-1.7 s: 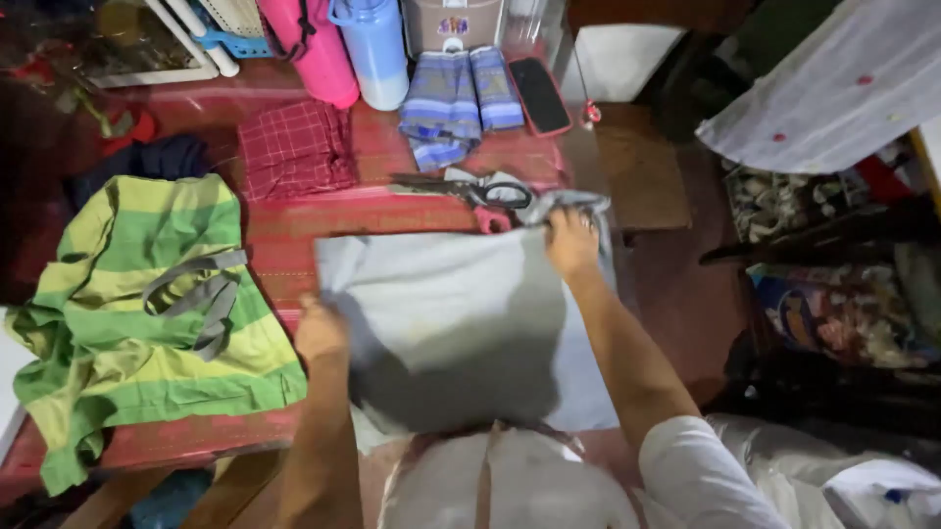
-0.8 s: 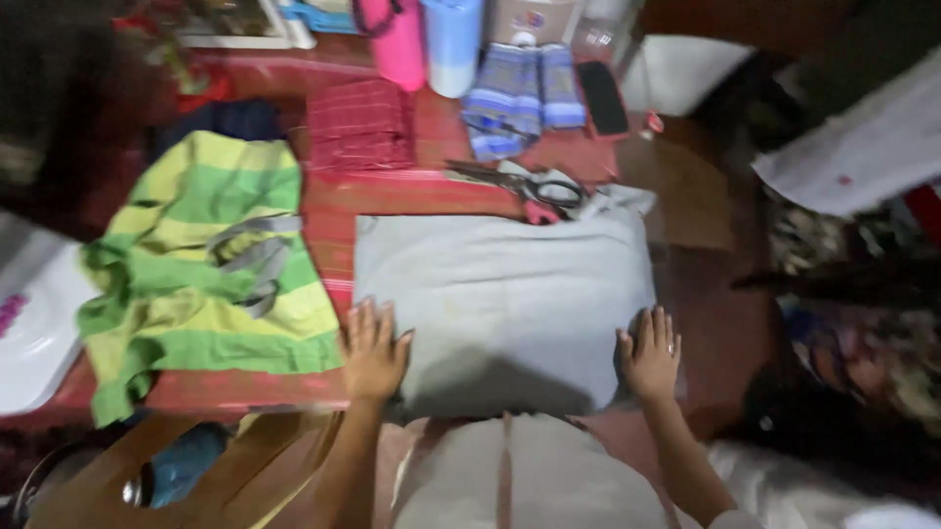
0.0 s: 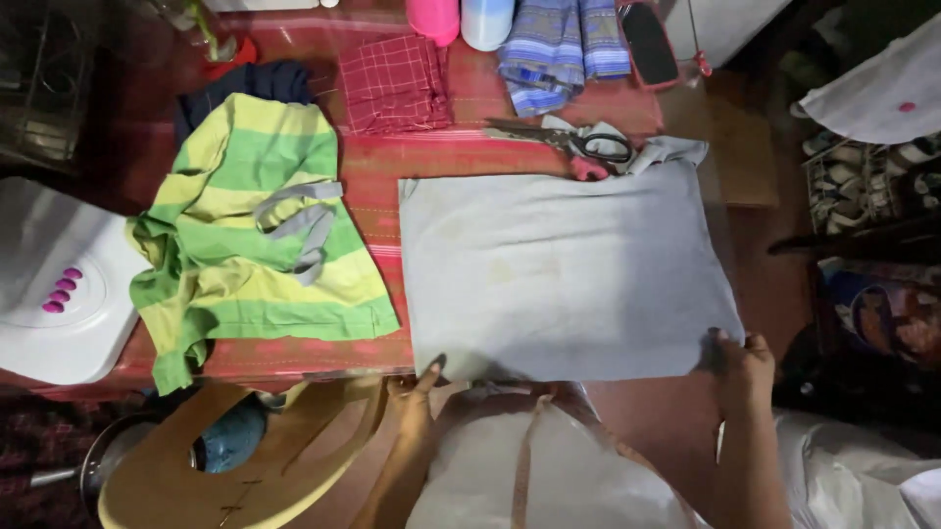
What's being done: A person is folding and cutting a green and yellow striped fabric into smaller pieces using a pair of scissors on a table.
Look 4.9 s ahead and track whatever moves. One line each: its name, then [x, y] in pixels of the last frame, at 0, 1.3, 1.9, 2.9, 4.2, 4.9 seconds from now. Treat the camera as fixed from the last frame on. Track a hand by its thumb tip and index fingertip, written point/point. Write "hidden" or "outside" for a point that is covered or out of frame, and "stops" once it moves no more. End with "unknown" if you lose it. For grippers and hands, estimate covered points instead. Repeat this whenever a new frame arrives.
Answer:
gray fabric piece: [566, 275] [493, 276] [473, 276] [501, 276] [485, 281] [516, 328]
left hand: [438, 365]/[410, 356] [430, 383]/[432, 370] [440, 307]/[412, 279] [483, 382]/[487, 351] [430, 302]/[423, 293] [443, 332]/[411, 317]
right hand: [722, 334]/[730, 341] [451, 352]/[450, 335] [501, 313]/[508, 277] [575, 248]/[582, 237] [557, 291]/[570, 270] [630, 337]/[641, 297]

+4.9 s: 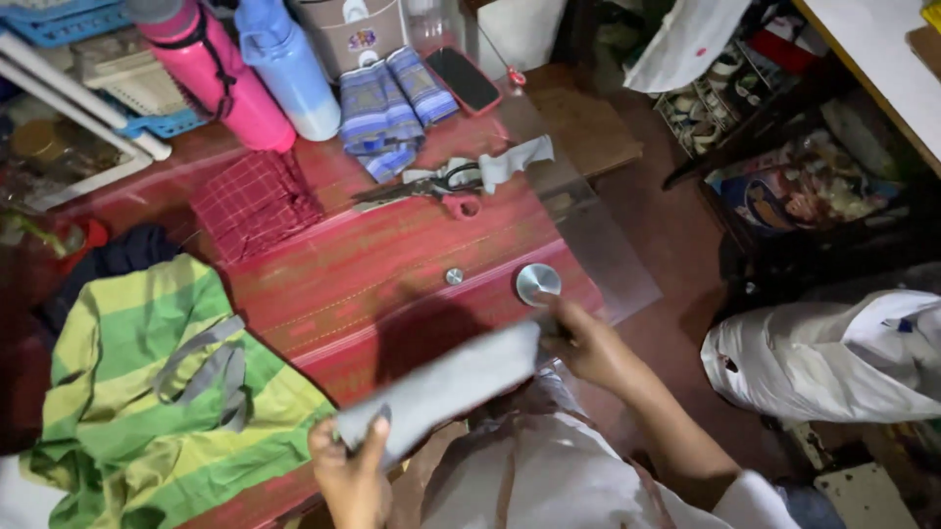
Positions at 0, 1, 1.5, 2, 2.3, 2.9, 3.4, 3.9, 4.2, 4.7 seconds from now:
gray fabric piece: [441, 385] [455, 334] [498, 306] [755, 282] outside outside outside hidden hidden hidden
green and yellow striped fabric: [162, 404] [162, 404] [162, 404] [162, 404] [162, 404] [162, 404] [162, 404] [162, 404] [162, 404] [163, 451]
left hand: [378, 422]/[343, 421] [401, 358]/[387, 319] unknown
right hand: [547, 341]/[539, 302] [531, 318]/[528, 311] [526, 342]/[538, 328] [824, 315]/[784, 300] outside/[927, 213] outside [881, 114]/[880, 107] [712, 224]/[696, 215] [586, 296]/[574, 291] [507, 274]/[508, 264]

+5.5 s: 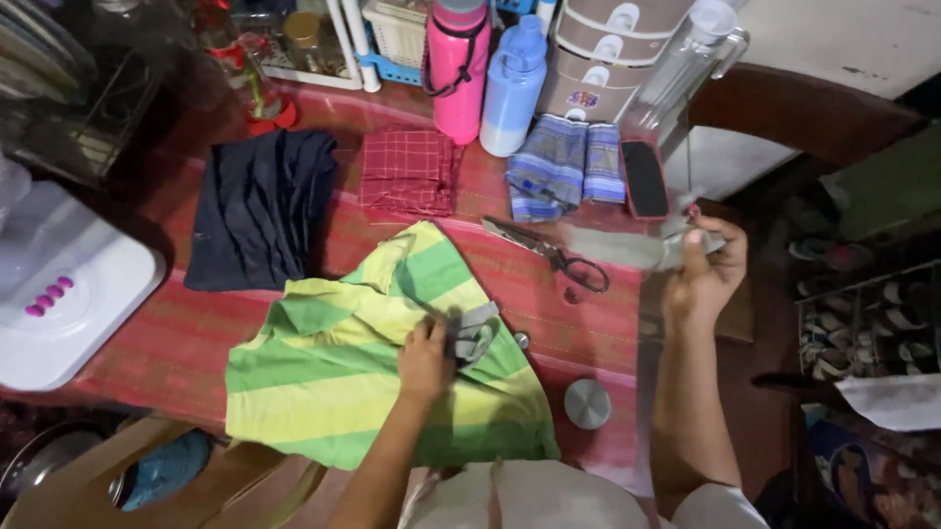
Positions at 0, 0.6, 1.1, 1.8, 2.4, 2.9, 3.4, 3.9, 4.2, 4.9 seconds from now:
green and yellow striped fabric: [390, 360] [385, 366] [401, 368] [514, 400] [495, 279] [512, 321] [517, 361] [515, 357] stops
gray fabric scraps: [654, 248] [566, 332] [584, 233] [589, 241] stops
narrow gray fabric strip: [470, 332] [544, 310] hidden hidden hidden hidden hidden hidden hidden hidden
left hand: [455, 361]/[442, 321] [467, 363]/[460, 322] [292, 341]/[247, 332] [414, 429]/[419, 425] [371, 336]/[356, 336] [359, 389]/[349, 392] [335, 429]/[332, 424] [435, 409]/[425, 371] [414, 397]/[393, 360] [412, 402]/[390, 365]
right hand: [690, 233]/[706, 229] [568, 315]/[568, 289] [597, 267]/[591, 236] [604, 386]/[594, 377] [647, 339]/[659, 334] [665, 405]/[672, 402] [654, 474]/[661, 460] [586, 426]/[605, 394] [583, 424]/[603, 392] [586, 431]/[610, 401]

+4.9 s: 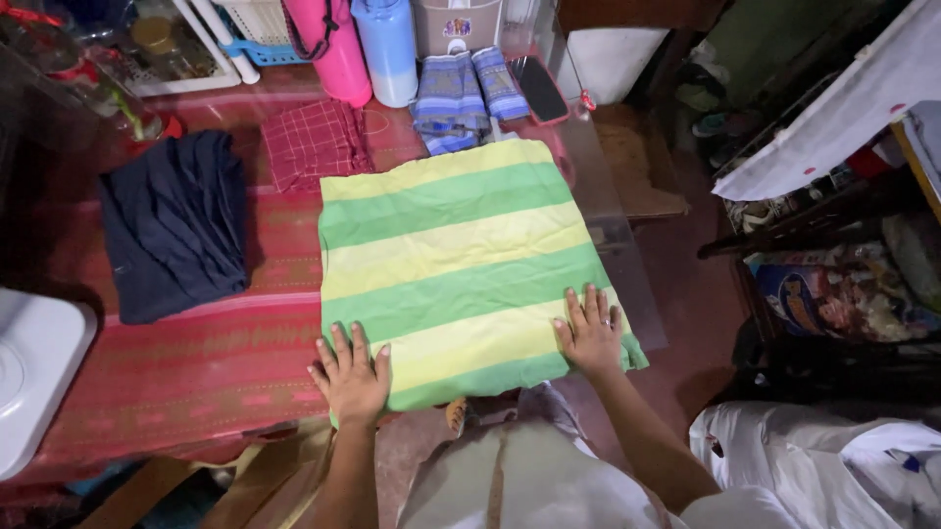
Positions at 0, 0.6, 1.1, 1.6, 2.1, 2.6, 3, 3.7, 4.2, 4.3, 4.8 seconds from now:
green and yellow striped fabric: [463, 272] [461, 284] [461, 311] [462, 308] [465, 314] [470, 304] [459, 287] [461, 279] [454, 281] [456, 280] [453, 269]
scissors with pink and black handles: [480, 185] [480, 185] [480, 185] [480, 185] [477, 187] [522, 168] [578, 301] [537, 294] stops
gray fabric scraps: [506, 159] [506, 159] [506, 159] [513, 156] [563, 136] stops
left hand: [388, 350]/[356, 326] [392, 336]/[358, 310] [414, 271]/[445, 248] [423, 266]/[443, 236] [446, 258]/[451, 230] [448, 228]/[448, 206] [496, 124]/[469, 138] [417, 234]/[397, 204] [372, 241]/[343, 224] [400, 265]/[377, 239] [365, 341]/[334, 316]
right hand: [554, 321]/[566, 288] [548, 193]/[560, 174] [550, 264]/[533, 259] [525, 162]/[524, 149] [502, 216]/[501, 200] [543, 191]/[536, 182] [601, 320]/[604, 319] [517, 214]/[514, 190] [501, 209]/[508, 178] [483, 257]/[480, 222] [564, 288]/[565, 264]

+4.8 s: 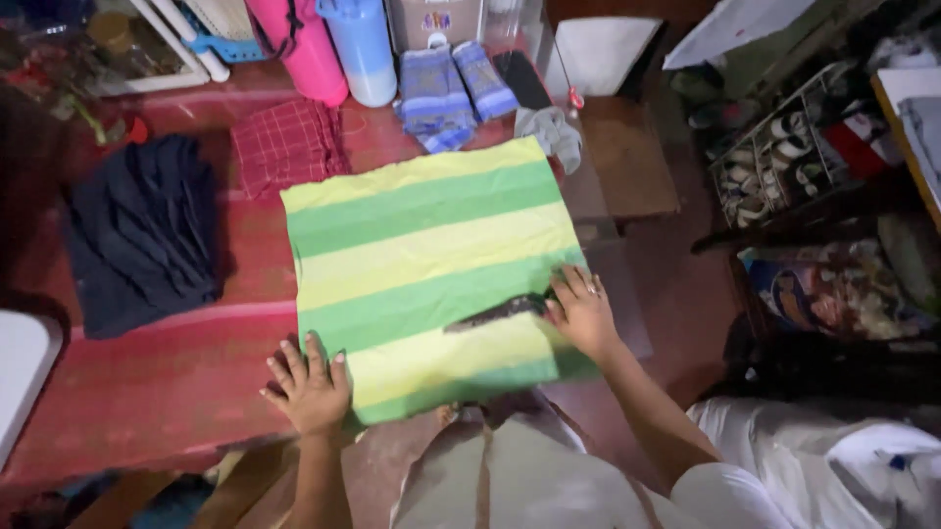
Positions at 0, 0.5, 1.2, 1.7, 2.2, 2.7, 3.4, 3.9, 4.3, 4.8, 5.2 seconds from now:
green and yellow striped fabric: [434, 279] [446, 288] [452, 295] [452, 295] [453, 298] [448, 300] [450, 305] [455, 308] [463, 310] stops
scissors with pink and black handles: [518, 307] [528, 313] [533, 343] [537, 340] [538, 345] [530, 339] [531, 341] [539, 346] [533, 391] [520, 425] [526, 439]
left hand: [341, 356]/[307, 332] [343, 432]/[318, 434] [347, 443]/[339, 441] [326, 438]/[329, 445] [311, 447]/[305, 451] [298, 458]/[293, 457] [312, 439]/[329, 432] [311, 446]/[310, 439] [404, 453]/[389, 444] [510, 420]/[504, 424] [515, 434]/[513, 426]
right hand: [548, 299]/[551, 274] [561, 335]/[552, 313] [557, 381]/[558, 355] [559, 390]/[565, 360] [558, 390]/[567, 368] [551, 385]/[561, 364] [550, 384]/[558, 362] [558, 382]/[561, 362] [552, 412]/[554, 427] [574, 455]/[545, 480] [534, 488]/[542, 471]

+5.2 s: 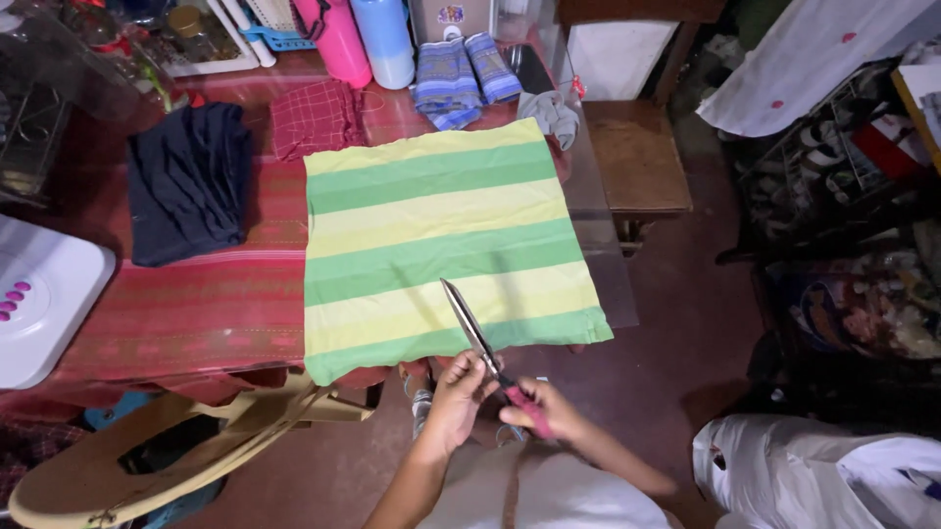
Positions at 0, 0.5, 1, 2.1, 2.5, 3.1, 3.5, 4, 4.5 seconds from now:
scissors with pink and black handles: [494, 367] [480, 376] [491, 381] [532, 386] [512, 393] [503, 395] [506, 393] [505, 401] [493, 403]
left hand: [484, 364]/[483, 357] [472, 378]/[482, 381] [493, 390]/[493, 395] unknown
right hand: [498, 416]/[509, 403] [500, 434]/[513, 420] [525, 412]/[542, 410] [539, 403]/[543, 398] [521, 415]/[539, 404] [528, 409]/[527, 407] [516, 405]/[522, 404] [516, 403]/[524, 409] [499, 398]/[506, 399]

